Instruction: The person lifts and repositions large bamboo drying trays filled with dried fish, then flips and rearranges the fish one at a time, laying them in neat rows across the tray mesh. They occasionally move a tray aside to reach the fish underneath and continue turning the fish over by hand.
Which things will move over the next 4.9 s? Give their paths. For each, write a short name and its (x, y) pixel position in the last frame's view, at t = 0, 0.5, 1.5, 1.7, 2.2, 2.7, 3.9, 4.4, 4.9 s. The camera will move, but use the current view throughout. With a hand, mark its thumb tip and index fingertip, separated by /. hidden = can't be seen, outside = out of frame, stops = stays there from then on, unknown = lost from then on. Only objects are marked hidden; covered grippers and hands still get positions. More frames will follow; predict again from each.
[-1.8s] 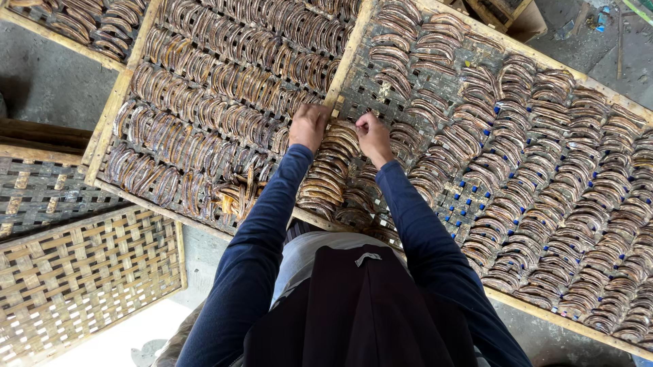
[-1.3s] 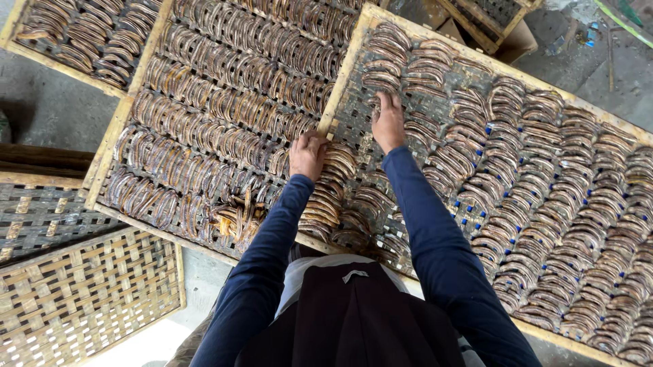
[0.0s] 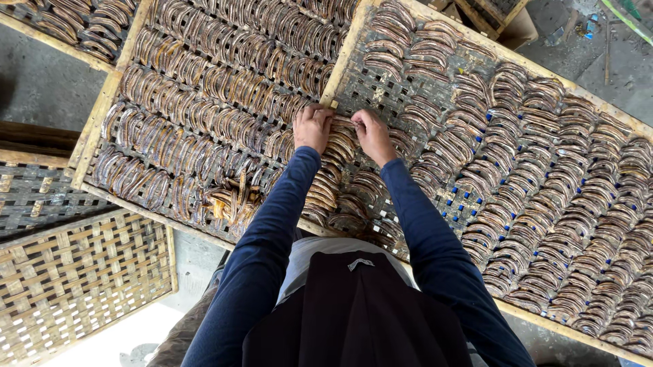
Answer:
curved brown dried fish: (383, 66) (383, 66) (381, 52) (383, 51) (382, 70) (345, 111) (349, 116) stops
curved brown dried fish: (385, 57) (385, 57) (385, 57) (385, 57) (385, 57) (385, 57) (389, 31) (383, 43) (388, 45)
left hand: (334, 112)/(333, 105) (333, 113)/(332, 105) (308, 132)/(307, 123) (310, 131)/(309, 125) (319, 125)/(320, 119) (331, 120)/(331, 110) (325, 127)/(323, 118) (310, 146)/(309, 140) (311, 143)/(310, 137)
right hand: (351, 119)/(349, 110) (351, 120)/(351, 111) (348, 67)/(362, 53) (352, 59)/(365, 39) (382, 69)/(387, 64) (357, 111)/(358, 102) (364, 55)/(378, 16) (363, 56)/(373, 39) (377, 46)/(376, 38)

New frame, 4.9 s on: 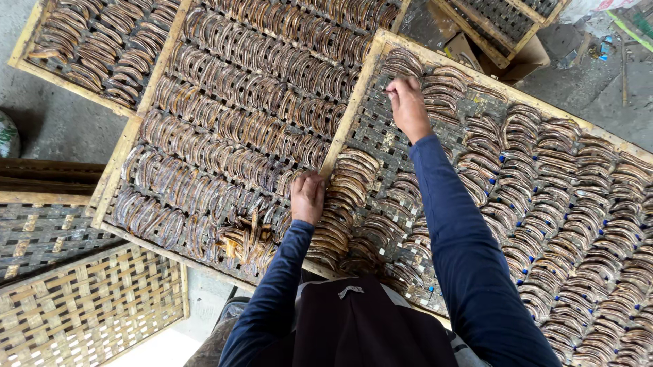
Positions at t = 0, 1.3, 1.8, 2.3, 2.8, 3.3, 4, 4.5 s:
curved brown dried fish: (398, 88) (360, 142) (361, 143) (365, 146) (365, 146) (365, 146) hidden hidden
curved brown dried fish: hidden (402, 72) (402, 72) (400, 64) (406, 64) (393, 79) (367, 140) (370, 141)
left hand: (322, 179)/(321, 173) (351, 137)/(350, 132) (353, 141)/(356, 133) (337, 153)/(339, 145) (336, 161)/(337, 152) (347, 152)/(347, 145) (362, 147)/(359, 128) (367, 151)/(362, 127)
right hand: (387, 86)/(385, 79) (368, 139)/(366, 135) (369, 141)/(367, 139) (378, 76)/(377, 40) (405, 66)/(402, 40) (405, 73)/(410, 65) (377, 136)/(375, 133) (389, 70)/(392, 38)

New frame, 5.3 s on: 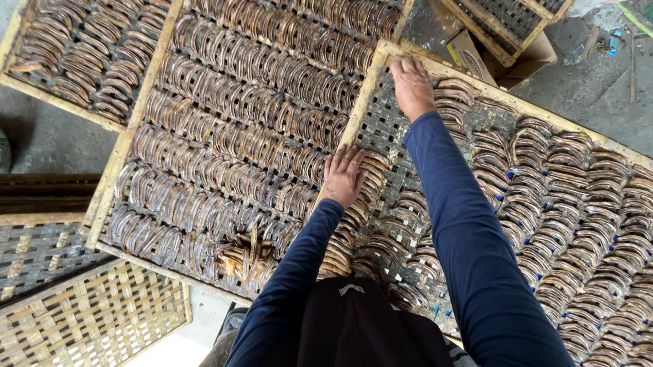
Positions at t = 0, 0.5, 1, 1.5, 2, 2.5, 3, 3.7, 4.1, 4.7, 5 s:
curved brown dried fish: (406, 63) (363, 121) (368, 145) (373, 138) (373, 143) (375, 143) (375, 143) (375, 143) hidden hidden hidden
curved brown dried fish: (443, 132) (443, 132) (443, 132) (443, 132) (443, 132) (438, 127) (440, 128) (405, 110) (368, 124) (370, 130) (376, 133)
left hand: (372, 165)/(366, 139) (344, 146)/(342, 132) (359, 142)/(359, 126) (362, 130)/(356, 112) (358, 137)/(360, 129) (353, 143)/(354, 132) (354, 147)/(356, 137) (357, 147)/(354, 134) (351, 132)/(348, 116) (371, 130)/(370, 116) (371, 134)/(370, 116)
right hand: (400, 70)/(389, 50) (380, 123)/(378, 120) (379, 143)/(380, 138) (381, 134)/(384, 128) (387, 138)/(383, 130) (406, 123)/(423, 103) (417, 128)/(419, 114) (408, 109)/(415, 100) (380, 121)/(382, 114) (376, 126)/(376, 121) (403, 108)/(416, 87)

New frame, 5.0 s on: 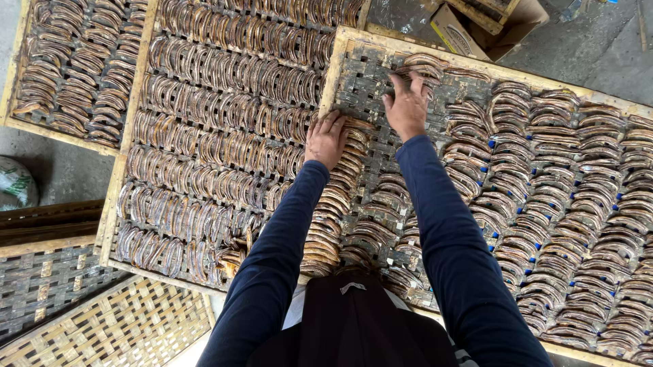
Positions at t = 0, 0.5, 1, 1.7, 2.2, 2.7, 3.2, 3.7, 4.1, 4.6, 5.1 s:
curved brown dried fish: (412, 82) (420, 78) (401, 92) (357, 105) (359, 109) (359, 109) (359, 109) (359, 109) hidden hidden hidden
curved brown dried fish: (424, 60) (424, 60) (424, 60) (424, 60) (424, 60) (424, 59) (430, 63) (342, 91) (350, 95) (352, 93) (356, 95)
left hand: (350, 123)/(348, 105) (350, 121)/(347, 102) (332, 114)/(332, 101) (342, 105)/(339, 95) (348, 107)/(344, 95) (342, 118)/(340, 104) (340, 118)/(339, 107) (335, 111)/(336, 102) (347, 113)/(347, 97) (340, 91)/(337, 89) (340, 96)/(341, 89)
right hand: (380, 93)/(390, 70) (405, 84)/(411, 75) (394, 80)/(396, 81) (371, 103)/(372, 95) (390, 94)/(391, 82) (401, 65)/(417, 47) (412, 72)/(418, 63) (358, 89)/(360, 81) (365, 93)/(369, 85) (364, 93)/(368, 84) (377, 93)/(375, 90)

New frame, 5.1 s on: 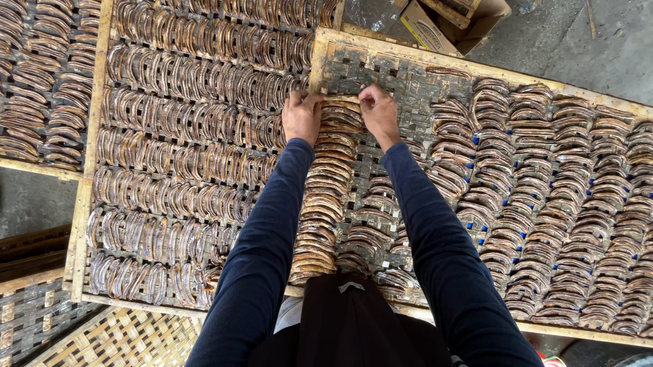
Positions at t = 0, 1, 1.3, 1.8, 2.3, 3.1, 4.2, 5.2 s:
curved brown dried fish: (410, 144) (410, 144) (403, 151) (404, 153) (366, 140) (343, 87) (339, 81) (343, 81)
left hand: (320, 99)/(321, 92) (339, 149)/(341, 143) (337, 152)/(339, 147) (347, 154)/(350, 149) (351, 129)/(361, 127) (340, 86)/(338, 77) (329, 88)/(330, 78) (318, 95)/(320, 86)
right hand: (357, 95)/(355, 92) (369, 151)/(393, 129) (372, 154)/(384, 138) (394, 155)/(386, 137) (384, 150)/(374, 145) (350, 89)/(350, 78) (350, 82)/(344, 76) (441, 72)/(448, 64)

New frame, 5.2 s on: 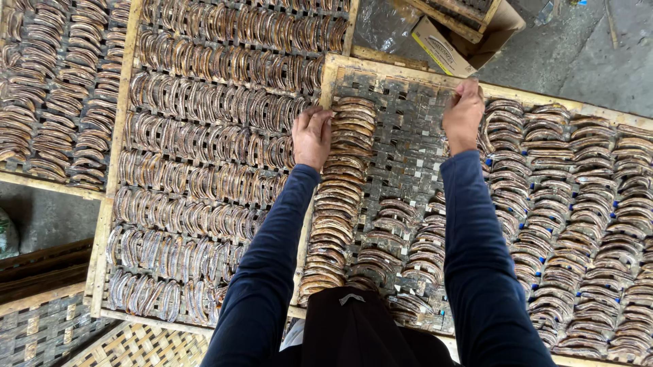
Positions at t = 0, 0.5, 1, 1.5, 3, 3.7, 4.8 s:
thin brown dried fish: (466, 92) (348, 94) (355, 97) (355, 97) (355, 97) hidden hidden
curved brown dried fish: (463, 125) (463, 125) (463, 125) (469, 124) (365, 93) (355, 88) (357, 92)
curved brown dried fish: hidden hidden hidden hidden (309, 202) (306, 207) (363, 82)
left hand: (328, 115)/(330, 106) (333, 103)/(332, 86) (339, 102)/(335, 86) (359, 127)/(361, 113) (300, 205)/(289, 192) (300, 212)/(280, 193) (320, 184)/(304, 169)
right hand: (453, 90)/(460, 83) (360, 88)/(358, 85) (416, 114)/(420, 101) (470, 130)/(475, 122) (381, 90)/(384, 73) (350, 83)/(340, 77) (370, 88)/(368, 76)

